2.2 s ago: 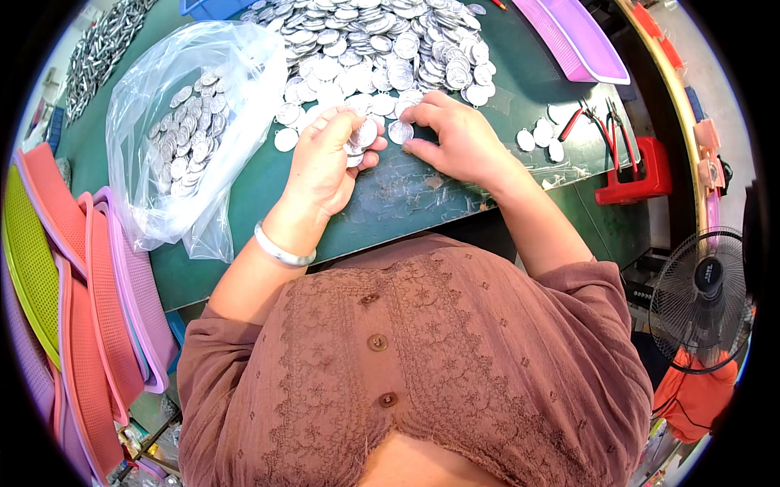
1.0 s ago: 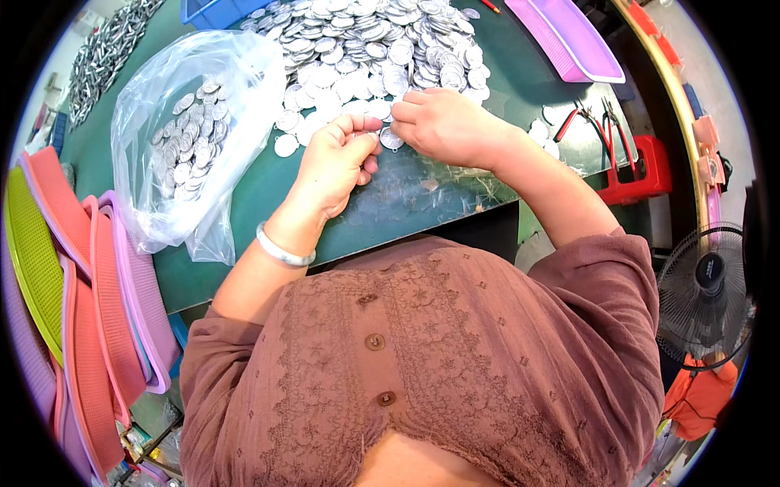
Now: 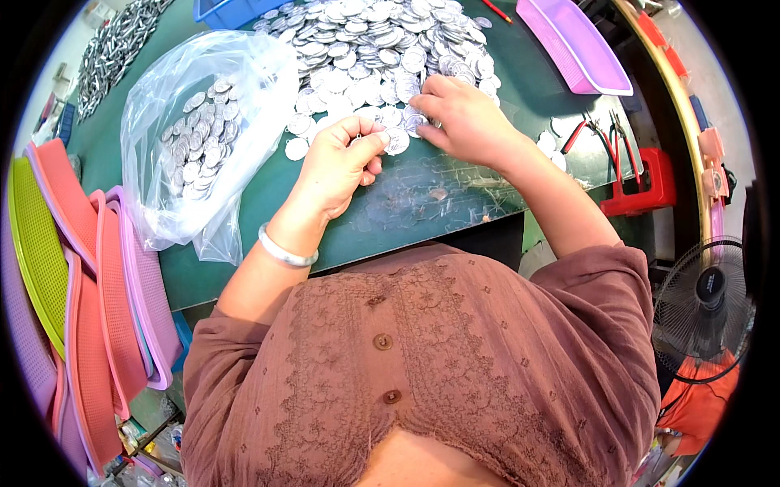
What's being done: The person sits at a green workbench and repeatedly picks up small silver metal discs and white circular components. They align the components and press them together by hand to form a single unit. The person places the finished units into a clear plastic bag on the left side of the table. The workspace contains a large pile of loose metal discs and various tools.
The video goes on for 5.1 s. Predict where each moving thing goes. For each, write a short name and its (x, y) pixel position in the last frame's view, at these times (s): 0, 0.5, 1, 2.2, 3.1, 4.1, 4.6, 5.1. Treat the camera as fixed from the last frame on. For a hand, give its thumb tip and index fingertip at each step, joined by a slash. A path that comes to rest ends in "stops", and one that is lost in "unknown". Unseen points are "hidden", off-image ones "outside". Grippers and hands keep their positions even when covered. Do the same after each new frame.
silver medallion: (395, 140) (395, 143) (377, 149) hidden hidden hidden hidden hidden
silver medallion: (416, 124) (421, 127) (418, 127) (402, 140) (401, 141) hidden hidden hidden
silver medallion: hidden hidden hidden (418, 122) (414, 124) (407, 145) (408, 161) (469, 179)
left hand: (387, 137)/(387, 138) (384, 137)/(387, 140) (376, 134)/(380, 131) (385, 140)/(394, 139) (383, 141)/(390, 134) (399, 145)/(402, 144) (398, 159)/(402, 161) (225, 88)/(231, 75)
right hand: (427, 123)/(419, 104) (435, 127)/(426, 115) (431, 128)/(427, 122) (432, 127)/(423, 115) (431, 132)/(422, 116) (420, 155)/(425, 150) (425, 166)/(427, 164) (482, 180)/(485, 179)

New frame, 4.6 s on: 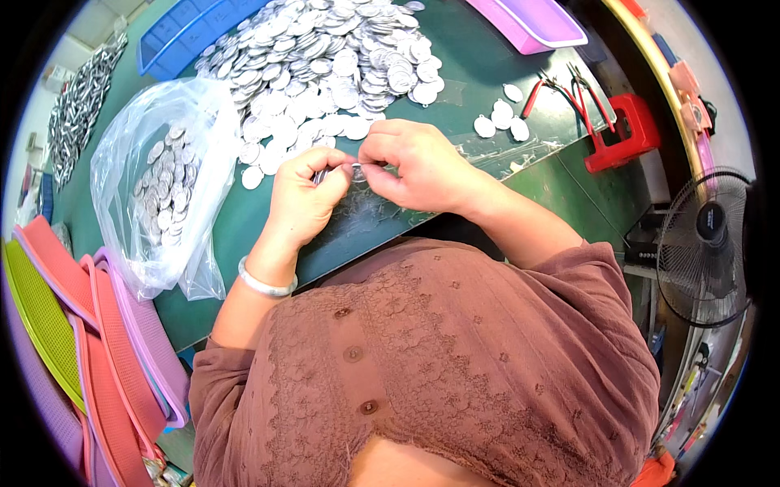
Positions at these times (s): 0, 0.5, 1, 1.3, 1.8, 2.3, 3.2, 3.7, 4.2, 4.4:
silver medallion: (357, 166) (422, 168) (467, 173) (472, 169) (451, 133) (446, 130) (451, 124) (449, 122) hidden hidden
silver medallion: (484, 127) (484, 127) (484, 127) (484, 127) (484, 127) (483, 127) (468, 126) (465, 132) hidden hidden
left hand: (346, 166)/(352, 166) (174, 137)/(177, 124) (208, 128)/(206, 110) (460, 163)/(458, 155) (462, 135)/(460, 130) (458, 133)/(457, 125) (464, 128)/(471, 116) (470, 124)/(470, 120) (488, 123)/(482, 123) (478, 110)/(476, 109)
right hand: (372, 167)/(373, 164) (436, 166)/(439, 165) (482, 173)/(481, 173) (486, 169)/(486, 170) (487, 139)/(492, 119) (487, 135)/(492, 121) (503, 128)/(508, 118) (503, 125)/(505, 112) (507, 125)/(512, 108) (503, 119)/(509, 108)

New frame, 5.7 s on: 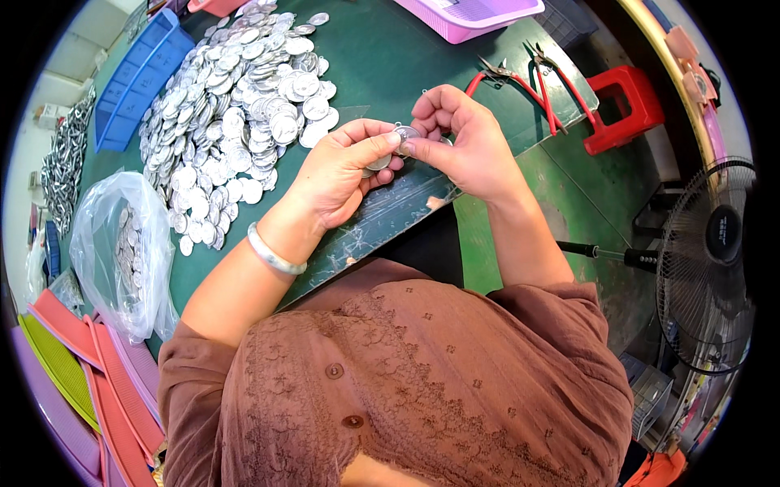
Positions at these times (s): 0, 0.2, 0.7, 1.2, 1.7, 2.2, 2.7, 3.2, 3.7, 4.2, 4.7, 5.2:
silver medallion: (438, 147) (438, 147) (442, 153) (441, 150) (427, 149) (414, 146) hidden hidden hidden hidden hidden hidden
silver medallion: hidden hidden (438, 146) (438, 146) (438, 146) (438, 146) (438, 147) (445, 155) (403, 135) (348, 152) (305, 170) (268, 178)
silver medallion: (433, 100) (433, 100) (433, 100) (433, 100) (433, 100) (433, 100) (433, 100) (433, 100) (433, 100) (433, 101) (388, 159) (385, 157)
left hand: (393, 135)/(394, 133) (384, 132)/(383, 132) (399, 154)/(404, 142) (429, 151)/(423, 152) (417, 142)/(412, 147) (403, 137)/(403, 141) (417, 149)/(413, 141) (435, 154)/(428, 148) (398, 135)/(391, 135) (339, 151)/(336, 148) (298, 180)/(288, 167) (256, 164)/(260, 166)
right hand: (410, 142)/(420, 120) (450, 126)/(451, 115) (447, 163)/(455, 145) (448, 165)/(454, 147) (445, 156)/(447, 152) (455, 150)/(458, 140) (446, 160)/(456, 142) (445, 164)/(458, 154) (437, 113)/(442, 94) (432, 107)/(439, 93) (395, 162)/(401, 152) (394, 159)/(401, 154)

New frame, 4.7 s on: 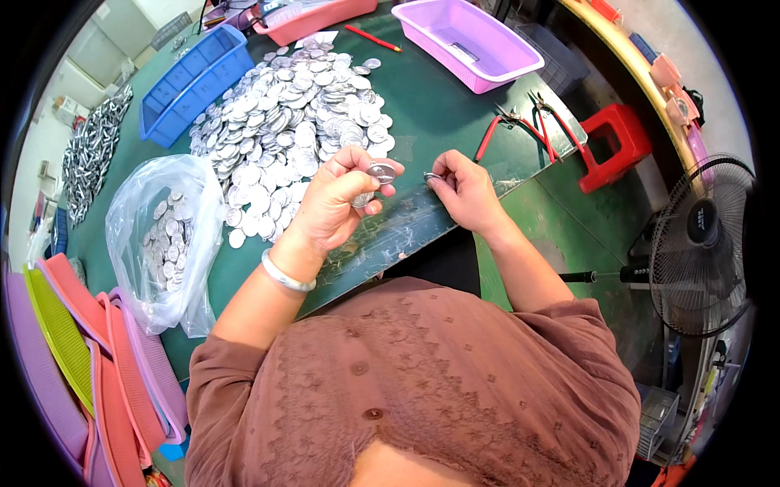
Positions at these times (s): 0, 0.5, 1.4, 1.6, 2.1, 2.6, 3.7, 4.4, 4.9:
silver medallion: (381, 172) (341, 179) hidden hidden hidden hidden hidden hidden hidden
silver medallion: (433, 177) (430, 176) (429, 174) (428, 174) (423, 173) (419, 172) (388, 176) (320, 215) (318, 213)
left hand: (376, 179)/(370, 167) (334, 166)/(335, 169) (173, 76)/(171, 82) (144, 92)/(151, 89) (169, 90)/(167, 90) (186, 87)/(186, 89) (324, 160)/(332, 152) (311, 215)/(315, 211) (308, 212)/(313, 207)
right hand: (436, 182)/(441, 174) (434, 179)/(440, 175) (440, 179)/(437, 169) (428, 182)/(425, 170) (406, 172)/(407, 163) (437, 178)/(432, 169) (402, 169)/(392, 160) (339, 207)/(333, 208) (334, 212)/(331, 210)

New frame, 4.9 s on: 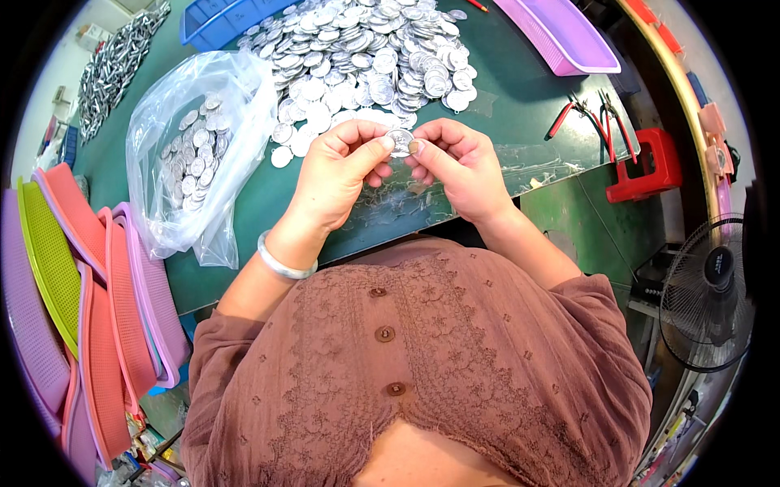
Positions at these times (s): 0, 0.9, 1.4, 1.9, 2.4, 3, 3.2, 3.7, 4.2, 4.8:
silver medallion: (400, 142) (398, 142) (395, 140) (288, 10) hidden hidden hidden hidden hidden hidden
silver medallion: hidden hidden hidden hidden hidden (428, 93) (401, 129) (391, 122) (378, 142) (382, 154)
left hand: (387, 139)/(390, 136) (389, 144)/(391, 130) (385, 148)/(388, 131) (281, 5)/(282, 10) (300, 3)/(307, 7) (388, 122)/(395, 114) (388, 127)/(403, 132) (363, 114)/(387, 130) (373, 128)/(389, 130) (381, 140)/(395, 135)
right hand: (417, 146)/(411, 144) (414, 156)/(415, 147) (415, 152)/(415, 142) (412, 141)/(409, 135) (421, 133)/(419, 124) (430, 104)/(433, 97) (414, 118)/(405, 110) (438, 106)/(429, 84) (452, 121)/(447, 103) (445, 132)/(444, 114)

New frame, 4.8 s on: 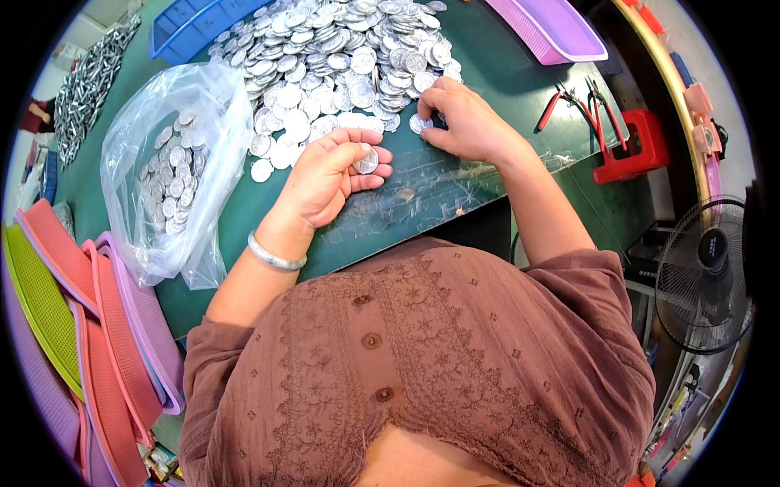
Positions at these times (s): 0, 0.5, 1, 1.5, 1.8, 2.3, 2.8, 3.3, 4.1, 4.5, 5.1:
silver medallion: (420, 123) (417, 132) (393, 140) (390, 137) (391, 136) (388, 135) (365, 168) (361, 163) (357, 158) stops
silver medallion: hidden hidden hidden hidden hidden hidden hidden (417, 69) (368, 131) (373, 137) (369, 144)
silver medallion: hidden hidden hidden hidden hidden hidden hidden (442, 127) (410, 119) (393, 116) (396, 128)
left hand: (364, 146)/(378, 138) (372, 147)/(383, 139) (374, 145)/(380, 144) (372, 144)/(379, 143) (377, 149)/(382, 147) (378, 149)/(381, 149) (372, 148)/(382, 145) (371, 147)/(383, 136) (361, 135)/(369, 121) (361, 140)/(371, 122) (359, 134)/(370, 129)
right hand: (430, 130)/(428, 112) (424, 137)/(421, 120) (402, 130)/(393, 125) (407, 128)/(401, 135) (407, 126)/(401, 132) (408, 127)/(400, 129) (407, 104)/(403, 103) (427, 70)/(429, 64) (381, 142)/(385, 131) (407, 114)/(403, 109) (409, 123)/(397, 111)

